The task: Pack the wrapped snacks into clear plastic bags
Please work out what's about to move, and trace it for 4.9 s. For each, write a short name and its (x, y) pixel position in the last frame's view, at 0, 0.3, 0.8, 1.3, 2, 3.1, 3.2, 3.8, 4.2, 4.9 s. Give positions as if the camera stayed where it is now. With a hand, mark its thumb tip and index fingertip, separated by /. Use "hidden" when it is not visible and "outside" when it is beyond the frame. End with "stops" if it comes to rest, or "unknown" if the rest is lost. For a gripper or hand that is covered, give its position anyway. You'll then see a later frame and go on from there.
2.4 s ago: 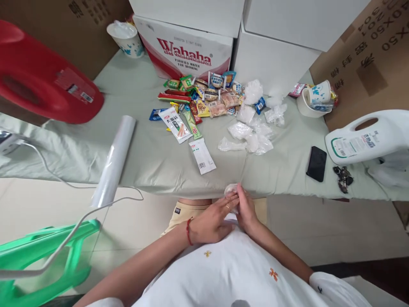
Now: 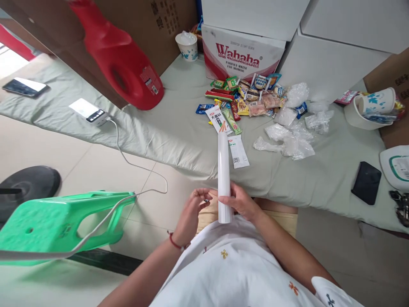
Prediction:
roll of clear plastic film: (224, 177) (220, 187) (226, 187) (224, 182) (222, 177) (222, 180) (222, 179) (231, 187) (234, 188) (240, 191)
left hand: (208, 195)/(212, 194) (215, 172)/(222, 178) (222, 176)/(226, 177) (220, 170)/(221, 174) (217, 167)/(220, 170) (219, 170)/(219, 174) (220, 171)/(218, 174) (230, 176)/(227, 177) (229, 176)/(231, 174) (241, 176)/(240, 172)
right hand: (218, 198)/(218, 190) (221, 206)/(221, 202) (235, 181)/(238, 194) (246, 186)/(240, 184) (257, 189)/(253, 194) (243, 195)/(241, 200) (244, 193)/(242, 200) (240, 178)/(239, 185) (244, 174)/(241, 175) (267, 156)/(264, 165)

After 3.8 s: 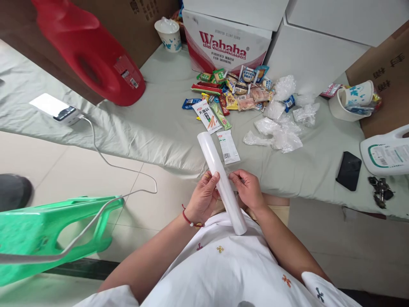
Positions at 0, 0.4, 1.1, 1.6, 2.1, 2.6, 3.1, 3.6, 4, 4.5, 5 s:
roll of clear plastic film: (222, 183) (225, 184) (230, 187) (184, 180) (187, 171) (187, 168) (188, 153) (179, 159) (177, 172) (121, 181) (82, 188)
white snack packet with barcode: (228, 147) (228, 147) (228, 147) (228, 147) (228, 147) (228, 147) (228, 147) (228, 147) (228, 147) (228, 147) (223, 136)
sheet of clear plastic film: hidden hidden (249, 175) (213, 153) (212, 154) (212, 162) (223, 152) (216, 153) (216, 159) (184, 162) (174, 168)
heap of crumpled plastic bundles: (276, 134) (276, 134) (276, 134) (280, 132) (308, 115) stops
left hand: (219, 172)/(217, 174) (219, 172)/(222, 170) (230, 171)/(230, 168) (197, 162)/(190, 165) (204, 154)/(191, 157) (202, 141)/(204, 146) (198, 150)/(186, 146) (191, 147)/(177, 147) (184, 148)/(175, 152) (139, 148)/(132, 153) (110, 168)/(104, 168)
right hand: (231, 174)/(230, 180) (235, 169)/(232, 170) (255, 149)/(253, 159) (245, 141)/(244, 137) (267, 116)/(264, 121) (226, 155)/(207, 155) (234, 141)/(235, 147) (237, 141)/(240, 148) (249, 141)/(250, 147) (244, 142)/(243, 146) (218, 136)/(220, 137)

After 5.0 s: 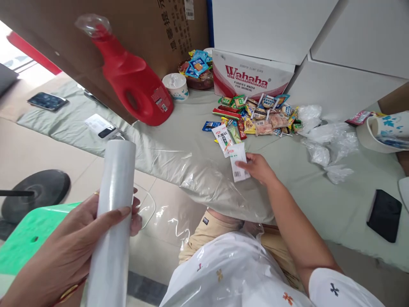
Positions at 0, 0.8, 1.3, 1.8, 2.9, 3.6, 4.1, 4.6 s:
roll of clear plastic film: (114, 223) (209, 201) (359, 129) hidden (217, 181) (217, 181) (210, 184) (163, 168)
white snack packet with barcode: (239, 162) (297, 165) (384, 236) outside (267, 174) (266, 174) (271, 178) (271, 178)
white snack packet with orange picture: (223, 139) (287, 173) (362, 237) outside (275, 166) hidden hidden hidden
sheet of clear plastic film: (192, 200) (239, 186) outside hidden (258, 188) (251, 188) (253, 188) (260, 185)
left hand: (139, 206)/(132, 198) (233, 184)/(226, 174) (408, 89)/(394, 103) unknown
right hand: (233, 161)/(236, 161) (292, 162)/(294, 160) (379, 230)/(385, 226) outside (265, 175)/(271, 170) (264, 166)/(266, 157) (237, 168)/(237, 157) (238, 167)/(238, 156)

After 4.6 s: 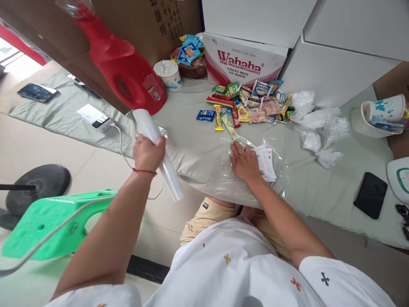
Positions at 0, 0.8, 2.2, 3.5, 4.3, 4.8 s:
roll of clear plastic film: (158, 154) (177, 147) stops
white snack packet with barcode: (266, 163) (266, 163) (266, 163) (267, 161) (257, 172) (257, 172)
sheet of clear plastic film: (252, 171) (241, 172) (259, 180) (254, 182) stops
red snack stick: (235, 117) (235, 117) (235, 117) (235, 117) (228, 117) (225, 117)
left hand: (167, 138)/(154, 136) (223, 153)/(229, 149) (253, 148)/(254, 146) (247, 148)/(254, 141) (246, 148)/(251, 144) (247, 148)/(248, 146)
right hand: (232, 154)/(232, 144) (264, 135)/(264, 131) (307, 157)/(303, 153) (272, 168)/(274, 158) (234, 113)/(234, 112) (224, 131)/(229, 124)

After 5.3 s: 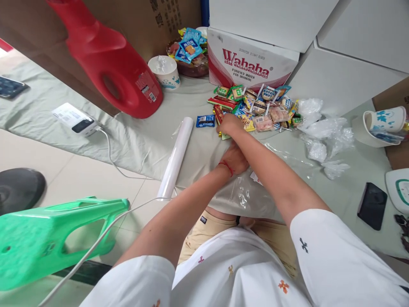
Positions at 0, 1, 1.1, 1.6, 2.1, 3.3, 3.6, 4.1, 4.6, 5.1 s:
white snack packet with barcode: (256, 177) (256, 177) (256, 177) (256, 177) (256, 177) (266, 193) (267, 192) (268, 192) (268, 188) (266, 188)
sheet of clear plastic film: (256, 190) (256, 190) (256, 190) (256, 190) (258, 184) (257, 190) (259, 191) (259, 190) (262, 181) (260, 179)
light green snack stick: hidden hidden hidden (264, 163) (269, 168) (271, 179) (272, 177) (273, 177) (274, 173) (269, 172)
yellow snack stick: (232, 135) (257, 162) (258, 162) (260, 160) (264, 162) (271, 172) (271, 171) (271, 171) (273, 168) (269, 166)
red snack stick: (241, 136) (270, 166) (270, 169) (266, 173) (271, 178) (269, 185) (272, 184) (274, 184) (275, 179) (269, 178)
left hand: (252, 158)/(257, 148) (252, 156)/(257, 148) (252, 156)/(257, 148) (252, 156)/(257, 148) (251, 152)/(254, 145) (262, 191)/(262, 185) (263, 186)/(265, 188) (260, 189)/(263, 192) (269, 212)/(267, 196) (263, 182)/(262, 185)

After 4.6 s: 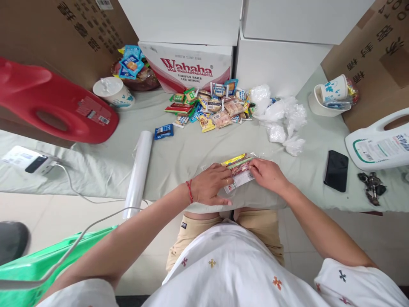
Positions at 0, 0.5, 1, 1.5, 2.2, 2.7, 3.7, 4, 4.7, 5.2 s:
white snack packet with barcode: (240, 179) (238, 178) (242, 175) (241, 177) (242, 174) (245, 169) (244, 168) (245, 169) (237, 175) (239, 171)
sheet of clear plastic film: (239, 174) (236, 171) (240, 169) (240, 170) (239, 168) (241, 167) (247, 163) (248, 162) (237, 169) (232, 170)
light green snack stick: (238, 164) (234, 164) (235, 160) (237, 160) (238, 158) (238, 159) (239, 157) (239, 157) (234, 162) (230, 166)
red snack stick: (240, 170) (236, 170) (236, 167) (239, 168) (238, 166) (241, 165) (242, 164) (242, 165) (234, 171) (229, 175)
left hand: (231, 202)/(232, 188) (224, 176)/(225, 178) (219, 171)/(226, 168) (226, 174)/(235, 168) (229, 169)/(227, 175) (234, 180)/(235, 178) (231, 174)/(239, 168) (231, 175)/(239, 168) (232, 176)/(239, 168) (212, 173)/(206, 164)
right hand: (251, 167)/(249, 169) (248, 163)/(249, 168) (258, 153)/(262, 160) (259, 176)/(256, 173) (249, 156)/(251, 160) (252, 154)/(255, 159) (266, 139)/(267, 142) (259, 143)/(261, 146) (243, 159)/(238, 160) (233, 178)/(230, 163)

